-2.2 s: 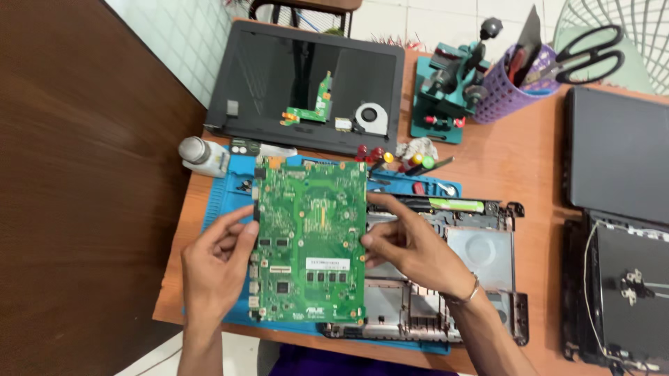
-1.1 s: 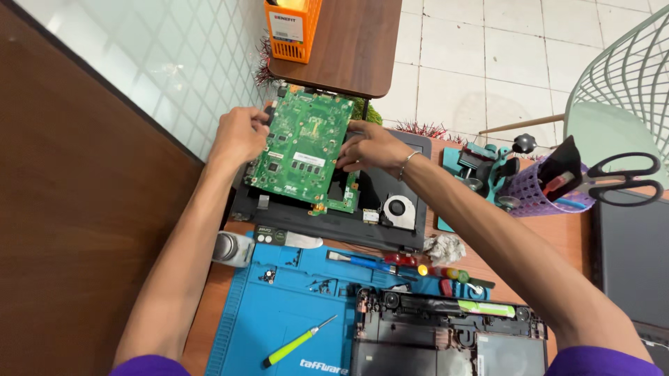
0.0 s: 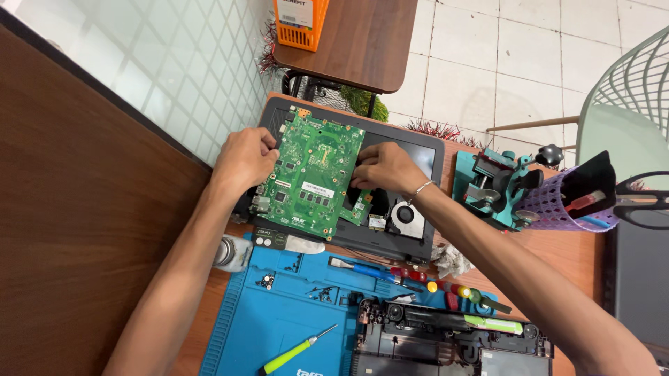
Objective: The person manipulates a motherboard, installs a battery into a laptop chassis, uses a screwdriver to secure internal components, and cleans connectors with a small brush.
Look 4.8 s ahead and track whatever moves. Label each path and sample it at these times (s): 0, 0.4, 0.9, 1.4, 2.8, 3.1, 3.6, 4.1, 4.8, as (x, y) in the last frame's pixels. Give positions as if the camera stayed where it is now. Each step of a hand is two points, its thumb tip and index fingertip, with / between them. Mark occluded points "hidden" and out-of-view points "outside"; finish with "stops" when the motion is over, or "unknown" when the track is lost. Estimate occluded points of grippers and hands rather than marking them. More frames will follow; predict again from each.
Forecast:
black and lime-green battery: (462, 321) (462, 321) (462, 321) (462, 321) (470, 347) (471, 349) (474, 360) outside outside
left hand: (275, 154)/(271, 145) (272, 158)/(266, 151) (281, 175)/(271, 163) (354, 342)/(352, 321) (429, 346)/(432, 331) (430, 343)/(433, 335) (435, 360)/(442, 357) outside outside
right hand: (356, 171)/(352, 163) (358, 171)/(355, 160) (381, 203)/(375, 182) outside (506, 368)/(508, 347) (506, 368)/(509, 350) (506, 370)/(510, 357) outside outside

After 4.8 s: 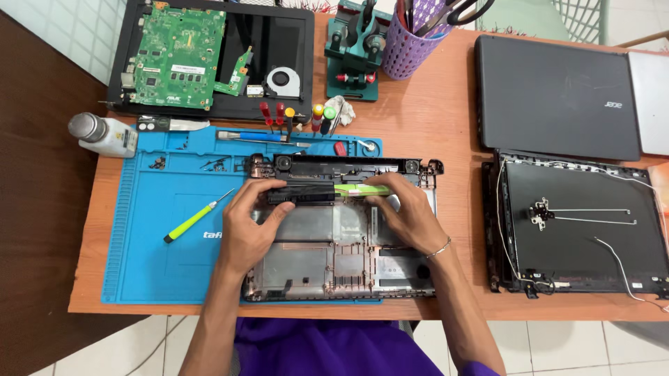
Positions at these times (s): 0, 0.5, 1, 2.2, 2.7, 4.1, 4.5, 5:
black and lime-green battery: (329, 192) (323, 186) (312, 160) (232, 14) (235, 33) (265, 60) stops
black laptop bottom chassis: (341, 230) (341, 230) (341, 230) (341, 230) (341, 230) (364, 262) (373, 260) (364, 253)
left hand: (293, 205)/(282, 185) (282, 204)/(274, 181) (253, 162)/(249, 142) (178, 1)/outside (180, 15)/(179, 11) (267, 217)/(259, 203) (287, 227)/(275, 206) (269, 233)/(267, 209)
right hand: (367, 199)/(369, 182) (377, 188)/(375, 175) (377, 164)/(373, 149) outside (286, 6)/outside (471, 187)/(459, 189) (481, 233)/(489, 209) (469, 258)/(478, 224)

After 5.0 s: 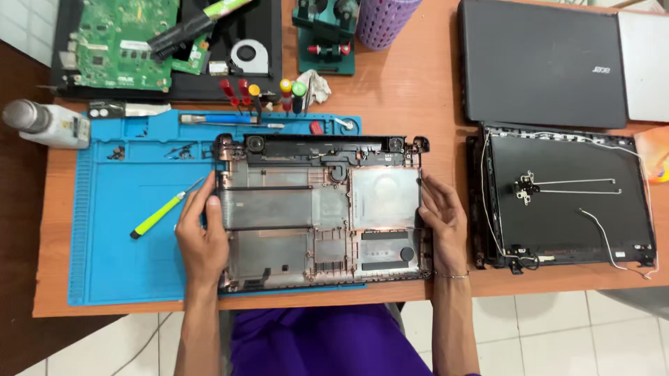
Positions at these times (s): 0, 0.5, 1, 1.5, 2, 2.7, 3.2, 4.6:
black laptop bottom chassis: (324, 213) (323, 201) (329, 207) (325, 208) (325, 208) (325, 208) (325, 208) (316, 201)
left hand: (213, 196)/(211, 173) (213, 189)/(209, 166) (242, 186)/(237, 170) (317, 152)/(313, 147) (314, 160)/(316, 154) (298, 179)/(286, 148) (277, 199)/(268, 172) (208, 201)/(202, 190)
right hand: (419, 211)/(429, 178) (413, 198)/(422, 168) (427, 187)/(434, 165) (352, 176)/(352, 140) (352, 171)/(350, 140) (362, 165)/(361, 138) (380, 151)/(381, 129) (390, 142)/(392, 123)

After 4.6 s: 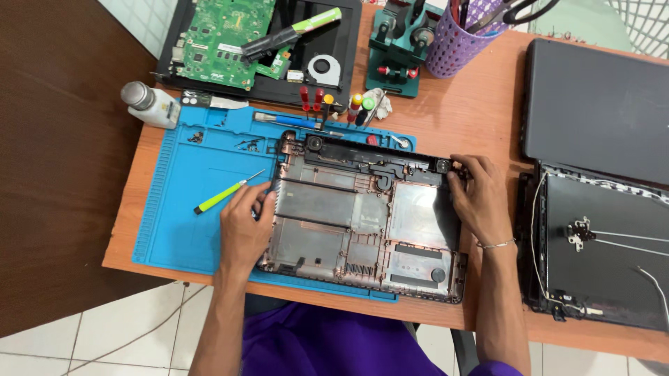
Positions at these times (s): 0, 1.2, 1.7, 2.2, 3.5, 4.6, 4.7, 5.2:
small blue-handled brush: (287, 120) (292, 119) (282, 117) (350, 155) (351, 156) (369, 160) (359, 159) (340, 153)
left hand: (272, 195)/(269, 184) (276, 125)/(280, 109) (269, 118)/(271, 109) (346, 154)/(348, 145) (346, 157)/(346, 151) (362, 164)/(362, 159) (352, 159)/(352, 156) (335, 155)/(335, 148)
right hand: (450, 175)/(454, 157) (408, 201)/(416, 170) stops

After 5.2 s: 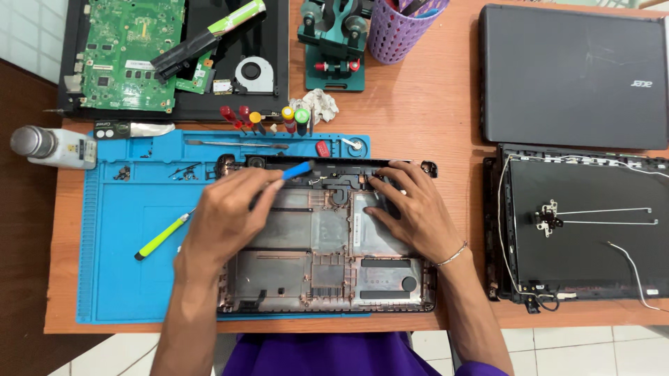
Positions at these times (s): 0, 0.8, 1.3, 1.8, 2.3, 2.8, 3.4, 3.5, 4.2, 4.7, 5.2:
black laptop bottom chassis: (326, 235) (326, 235) (326, 235) (326, 235) (326, 235) (326, 235) (326, 235) (326, 235) (326, 235) (318, 249) (326, 235)
small blue-handled brush: (287, 174) (285, 169) (278, 169) (304, 166) (275, 168) (185, 155) (215, 159) (213, 160) (213, 153) stops
left hand: (277, 184)/(276, 176) (279, 171)/(278, 165) (271, 173)/(270, 168) (306, 170)/(301, 164) (263, 164)/(270, 162) (165, 153)/(173, 148) (205, 157)/(185, 155) (204, 160)/(182, 158) (249, 189)/(246, 188) (310, 196)/(307, 191) (344, 98)/(341, 73)
right hand: (370, 211)/(373, 179) (370, 210)/(373, 178) (368, 210)/(372, 177) (370, 211)/(372, 178) (370, 211)/(373, 180) (369, 211)/(372, 186) (370, 212)/(370, 187) (370, 212)/(369, 188) (368, 205)/(370, 182) (375, 196)/(377, 169) (391, 182)/(392, 163)

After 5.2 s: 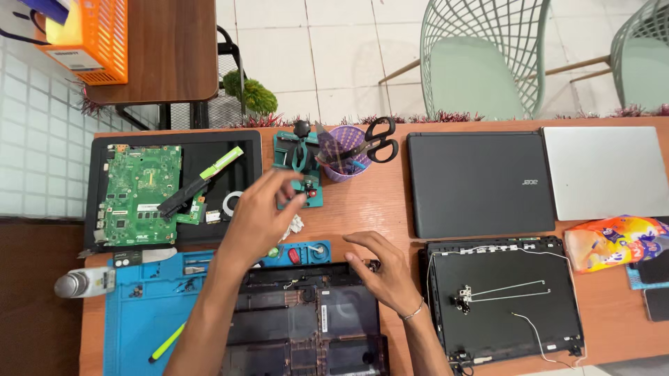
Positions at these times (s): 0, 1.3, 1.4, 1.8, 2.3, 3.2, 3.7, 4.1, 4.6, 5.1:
black laptop bottom chassis: (293, 326) (293, 326) (293, 326) (293, 326) (293, 326) outside (289, 374) (295, 361) (296, 352) (296, 342)
red toothbrush: hidden (315, 200) (319, 224) (314, 248) (303, 289) (271, 280) (275, 269) (286, 271) (301, 269) (310, 263)
left hand: (302, 199)/(299, 180) (291, 189)/(284, 178) (298, 207)/(296, 200) (292, 237)/(290, 227) (297, 294)/(306, 289) (256, 282)/(257, 278) (267, 268)/(259, 264) (279, 272)/(272, 268) (292, 268)/(288, 263) (291, 263)/(294, 261)
right hand: (347, 255)/(348, 238) (350, 242)/(359, 202) (345, 250)/(348, 217) (340, 276)/(338, 261) (327, 316)/(323, 303) (344, 281)/(347, 253) (344, 282)/(346, 249) (340, 279)/(348, 247) (340, 279)/(351, 245) (341, 279)/(353, 245)

